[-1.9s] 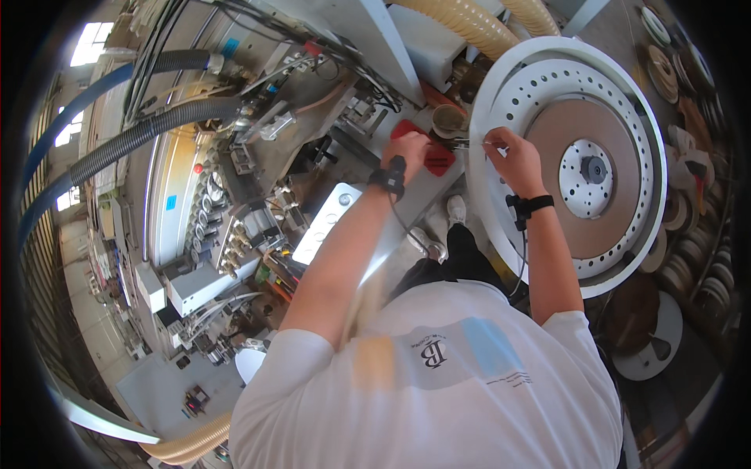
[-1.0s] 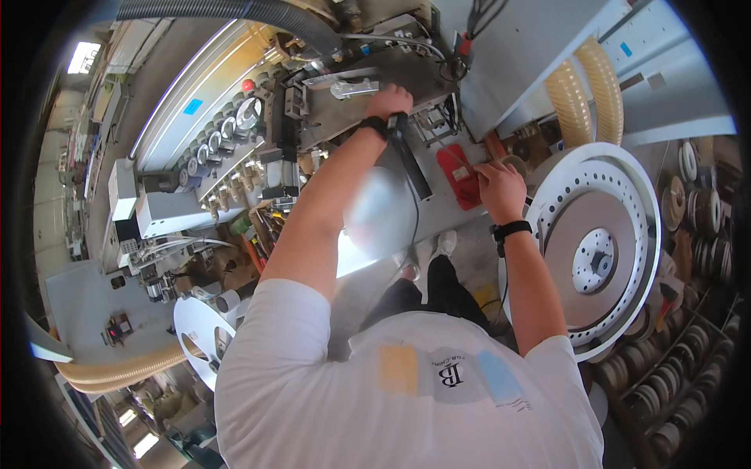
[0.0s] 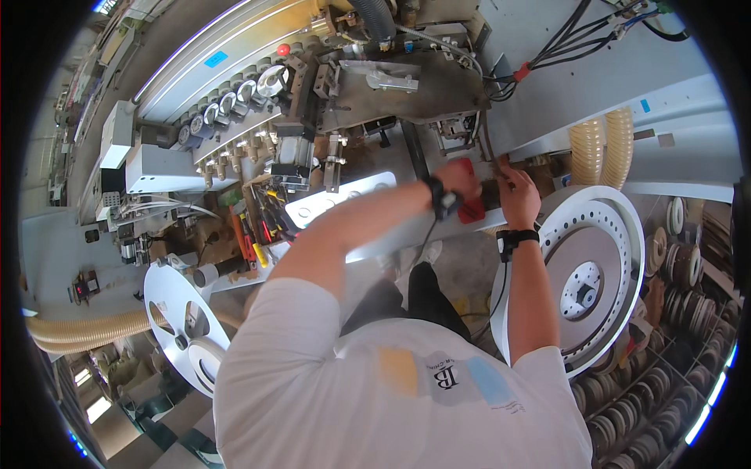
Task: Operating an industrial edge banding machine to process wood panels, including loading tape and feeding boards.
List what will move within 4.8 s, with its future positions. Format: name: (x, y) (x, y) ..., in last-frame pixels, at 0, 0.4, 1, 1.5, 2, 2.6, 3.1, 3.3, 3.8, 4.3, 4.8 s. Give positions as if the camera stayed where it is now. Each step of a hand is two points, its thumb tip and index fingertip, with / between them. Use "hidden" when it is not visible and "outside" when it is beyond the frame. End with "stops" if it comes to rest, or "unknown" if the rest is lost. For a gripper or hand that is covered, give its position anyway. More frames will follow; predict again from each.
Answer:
brown edge banding strip: (489, 150) (485, 152) (461, 130) (435, 103) (442, 104) (442, 99) (457, 98) (447, 88) (482, 99) (472, 88) (478, 91)
left hand: (462, 190)/(460, 188) (271, 196)/(267, 185) (321, 147)/(311, 119) (319, 151)/(311, 124) (321, 154)/(313, 130) (323, 157)/(318, 132) (328, 154)/(321, 137) (329, 152)/(322, 134) (332, 151)/(327, 134) stops
right hand: (502, 175)/(502, 167) (497, 171)/(494, 163) (471, 138)/(465, 132) (442, 104)/(438, 98) (441, 107)/(446, 97) (443, 100)/(448, 94) (456, 103)/(463, 97) (441, 88)/(449, 85) (483, 107)/(492, 104) (475, 94)/(485, 91) (476, 95)/(486, 91)

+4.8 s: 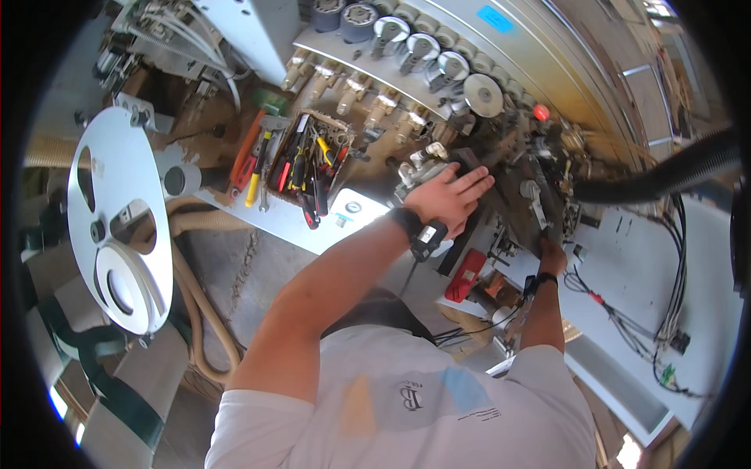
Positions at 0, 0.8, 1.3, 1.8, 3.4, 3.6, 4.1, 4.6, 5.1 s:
small white adhesive tape piece: hidden hidden hidden hidden (575, 433) (583, 423) (614, 404) (632, 378) (644, 351)
left hand: (464, 216)/(468, 197) (448, 269)/(460, 264) (418, 447)/(416, 444) (435, 455)/(434, 453) (565, 415)/(564, 414) (586, 417)/(586, 415) (614, 404)/(615, 403) (632, 376)/(633, 377) (643, 350)/(644, 350)
right hand: (541, 237)/(547, 238) (388, 399)/(384, 397) (380, 422)/(384, 418) (387, 443)/(389, 440) (576, 434)/(577, 435) (587, 420)/(587, 421) (613, 404)/(613, 404) (631, 378)/(632, 379) (644, 351)/(645, 352)

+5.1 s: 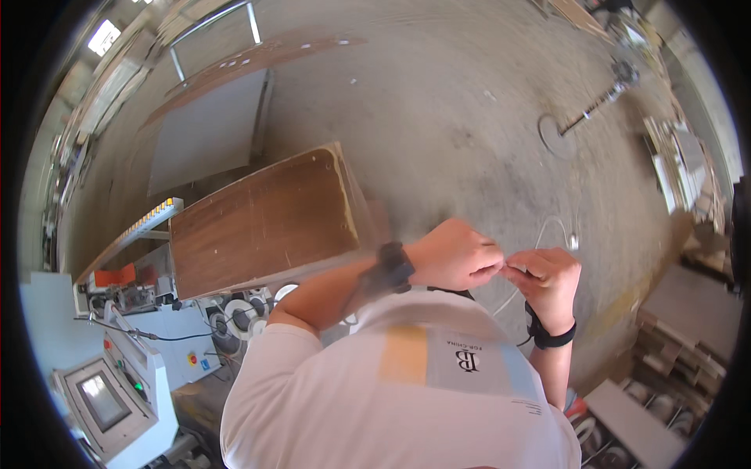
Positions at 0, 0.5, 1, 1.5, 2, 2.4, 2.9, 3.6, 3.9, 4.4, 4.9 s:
small white adhesive tape piece: (505, 264) (439, 89) (375, 28) (304, 27) (243, 37) (199, 50) (168, 82) hidden hidden hidden hidden
left hand: (491, 263)/(488, 261) (432, 95)/(431, 90) (369, 35)/(369, 32) (309, 33)/(307, 32) (240, 42)/(241, 43) (197, 55)/(198, 55) (169, 86)/(166, 85) (175, 77)/(174, 77) (179, 62)/(180, 64) (209, 50)/(211, 52) (247, 66)/(248, 71)
right hand: (506, 265)/(518, 261) (442, 87)/(448, 79) (375, 28)/(378, 23) (308, 25)/(309, 20) (242, 19)/(241, 15) (199, 48)/(196, 44) (169, 81)/(166, 77) (178, 61)/(177, 59) (180, 48)/(181, 45) (210, 25)/(209, 24) outside/(258, 0)

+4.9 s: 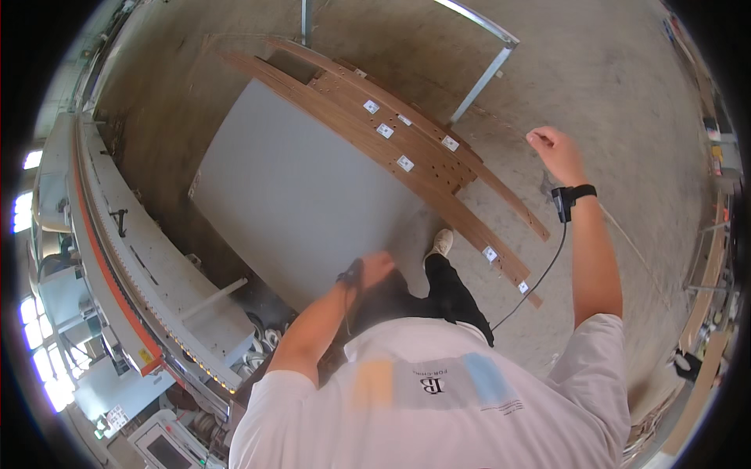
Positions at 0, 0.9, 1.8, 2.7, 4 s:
stack of long brown wooden boards: (393, 138) (395, 146) (390, 148) (384, 165) (387, 157)
left hand: (392, 261)/(389, 258) (419, 118)/(417, 99) (413, 127)/(407, 111) (399, 141)/(391, 123) (416, 369)/(419, 370)
right hand: (528, 134)/(531, 133) (502, 53)/(518, 35) (529, 41)/(534, 35) (554, 45)/(560, 35) (563, 317)/(565, 308)

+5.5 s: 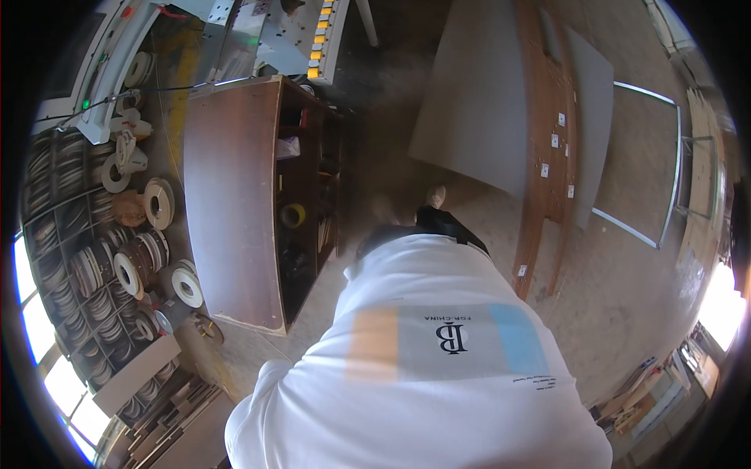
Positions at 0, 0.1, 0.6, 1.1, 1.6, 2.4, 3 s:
left hand: (327, 287)/(330, 289) (328, 286)/(331, 288) (332, 286)/(335, 288) (332, 290)/(335, 292) (328, 288)/(332, 289) (336, 272)/(339, 264) (328, 145)/(346, 154)
right hand: (523, 319)/(522, 317) (528, 321)/(527, 320) (554, 335)/(551, 332) (571, 347)/(569, 343) (593, 382)/(592, 378) (607, 179)/(600, 167) (454, 200)/(465, 194)

